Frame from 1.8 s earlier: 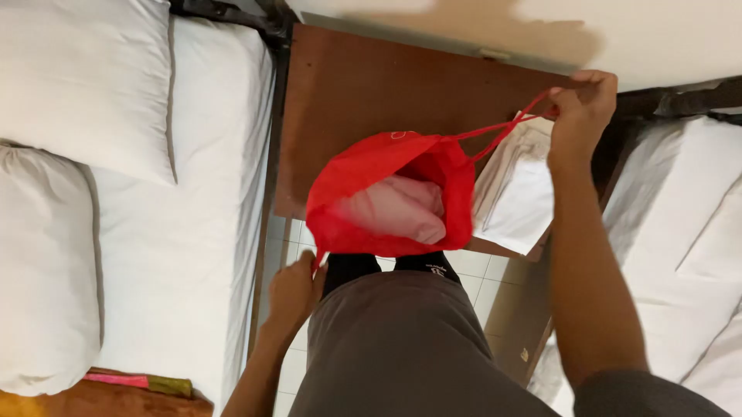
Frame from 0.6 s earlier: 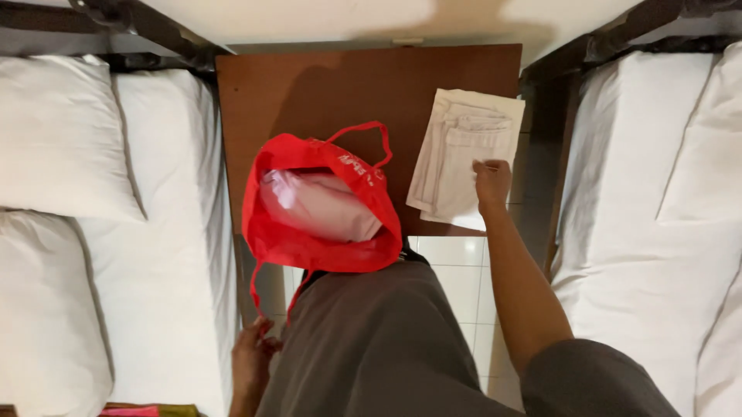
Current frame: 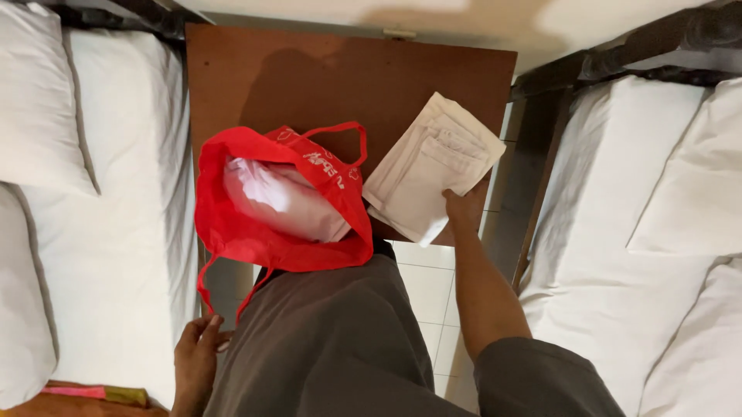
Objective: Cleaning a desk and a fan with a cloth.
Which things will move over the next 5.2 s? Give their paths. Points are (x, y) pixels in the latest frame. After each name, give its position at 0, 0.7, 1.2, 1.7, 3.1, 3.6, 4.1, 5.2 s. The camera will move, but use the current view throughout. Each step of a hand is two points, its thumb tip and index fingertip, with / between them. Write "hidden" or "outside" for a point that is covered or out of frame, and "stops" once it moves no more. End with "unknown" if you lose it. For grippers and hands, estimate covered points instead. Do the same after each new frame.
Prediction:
red tote bag: (284, 199) (281, 200) (284, 202) (278, 201) (210, 192) (199, 196) (193, 191) (217, 201)
folded cream cloth: (434, 168) (451, 159) (459, 158) (445, 158) (240, 211) (193, 192) (243, 195) (223, 203)
left hand: (214, 320)/(218, 319) (220, 322)/(223, 320) (206, 332)/(207, 329) (200, 249)/(159, 237) (156, 210)/(156, 172) (142, 214)/(131, 168) (141, 213)/(125, 164) (199, 275)/(195, 279)
right hand: (446, 189)/(476, 176) (423, 184)/(456, 161) (442, 188)/(459, 155) (431, 183)/(444, 156) (266, 206)/(250, 198) (207, 215)/(199, 168) (211, 226)/(211, 214) (239, 163)/(215, 134)

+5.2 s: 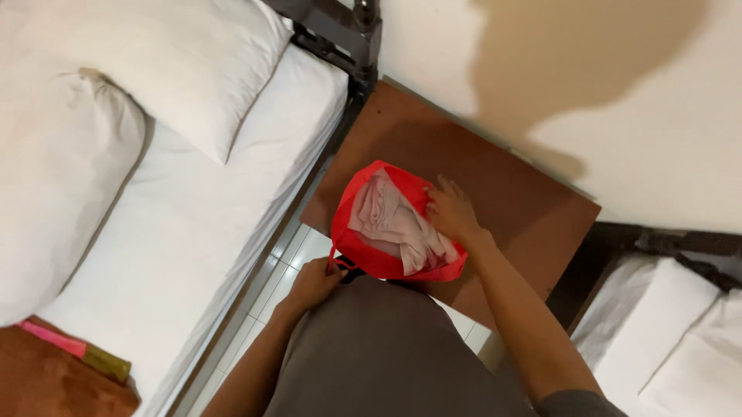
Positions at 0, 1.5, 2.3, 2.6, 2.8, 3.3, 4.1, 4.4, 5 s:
red tote bag: (397, 222) (452, 296) (404, 285) (407, 281) (412, 277) (418, 259) (426, 268) (447, 269) (430, 278)
folded cream cloth: (400, 226) hidden (429, 302) (423, 310) (426, 294) hidden hidden hidden hidden
left hand: (345, 274)/(333, 276) (493, 245)/(481, 256) (422, 283)/(414, 281) (418, 264)/(397, 276) (411, 251)/(391, 263) (353, 244)/(346, 250) (440, 247)/(437, 258) (459, 264)/(461, 280) (452, 286)/(438, 263)
right hand: (433, 203)/(428, 176) (492, 310)/(488, 302) (428, 263)/(422, 270) (424, 283)/(440, 284) (445, 280)/(452, 284) (503, 271)/(506, 276) (482, 308)/(483, 311) (474, 277)/(472, 278) (441, 253)/(443, 262)

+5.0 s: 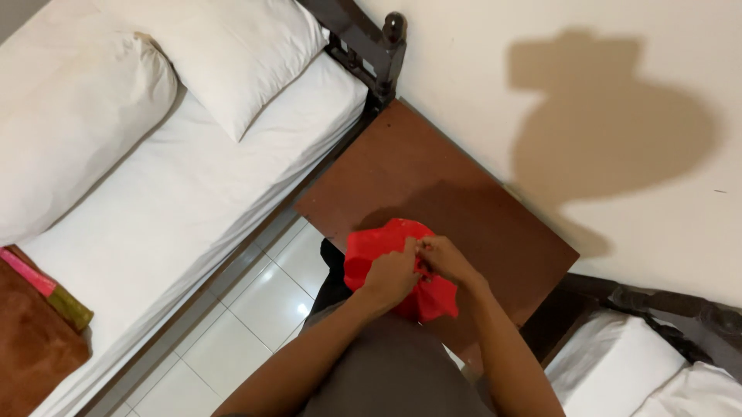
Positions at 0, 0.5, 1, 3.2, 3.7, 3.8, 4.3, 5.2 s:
red tote bag: (400, 266) (414, 241) (415, 226) hidden hidden hidden outside outside
left hand: (419, 276)/(409, 253) (434, 233)/(429, 250) (428, 224)/(421, 231) (234, 387)/(227, 391) outside outside outside outside
right hand: (415, 246)/(416, 256) (447, 215)/(445, 220) (425, 247)/(436, 234) unknown

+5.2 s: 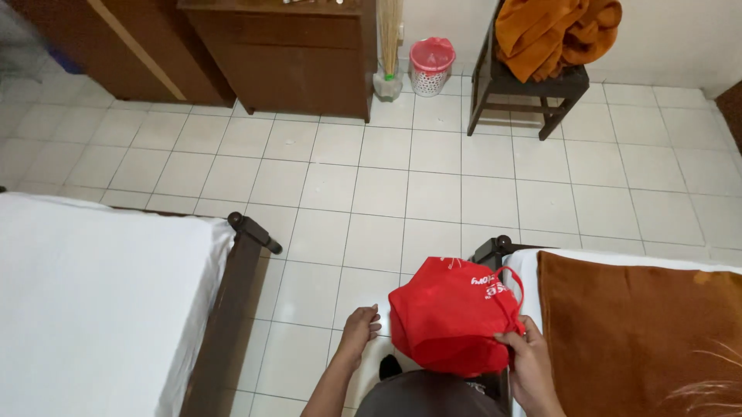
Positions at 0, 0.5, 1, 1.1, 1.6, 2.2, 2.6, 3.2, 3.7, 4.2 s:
red tote bag: (454, 316) (441, 218) (458, 149) (457, 137) (432, 77) (409, 88) (404, 102) (396, 104) (396, 100) (394, 110)
left hand: (375, 307)/(380, 314) (350, 254)/(350, 263) (370, 283)/(370, 292) (372, 263)/(374, 271) (352, 99)/(350, 107) (408, 56)/(405, 68) (404, 77)/(402, 81) (397, 83)/(396, 84) (397, 80)/(396, 83) (398, 79)/(397, 77)
right hand: (499, 334)/(502, 319) (470, 205)/(474, 198) (469, 118)/(470, 113) (463, 106)/(466, 101) (443, 43)/(447, 37) (412, 61)/(412, 58) (418, 84)/(417, 84) (410, 106)/(400, 100) (423, 96)/(421, 102) (414, 98)/(415, 104)

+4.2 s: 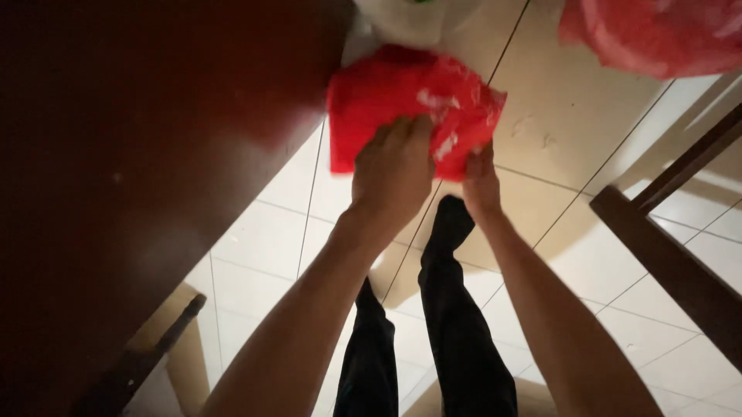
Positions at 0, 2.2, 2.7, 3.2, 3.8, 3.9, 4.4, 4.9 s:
red tote bag: (412, 114) (406, 169) stops

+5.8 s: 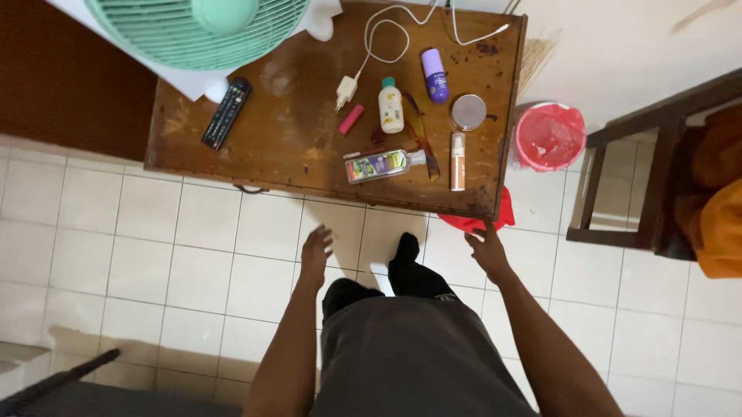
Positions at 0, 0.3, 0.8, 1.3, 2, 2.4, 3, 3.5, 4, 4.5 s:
left hand: (320, 232)/(325, 227) (312, 195)/(320, 190) (311, 195)/(321, 190) (319, 196)/(326, 193) (325, 188)/(339, 183) (323, 189)/(337, 182) (317, 190)/(333, 186) (318, 190)/(329, 181) (319, 202)/(327, 201) (314, 237)/(324, 236)
right hand: (466, 236)/(479, 222) (467, 225)/(477, 211) (451, 227)/(479, 213) (455, 226)/(478, 215) (455, 225)/(481, 210) (450, 225)/(479, 207) (455, 227)/(482, 204) (449, 222)/(474, 202) (450, 234)/(472, 221) (448, 266)/(467, 258)

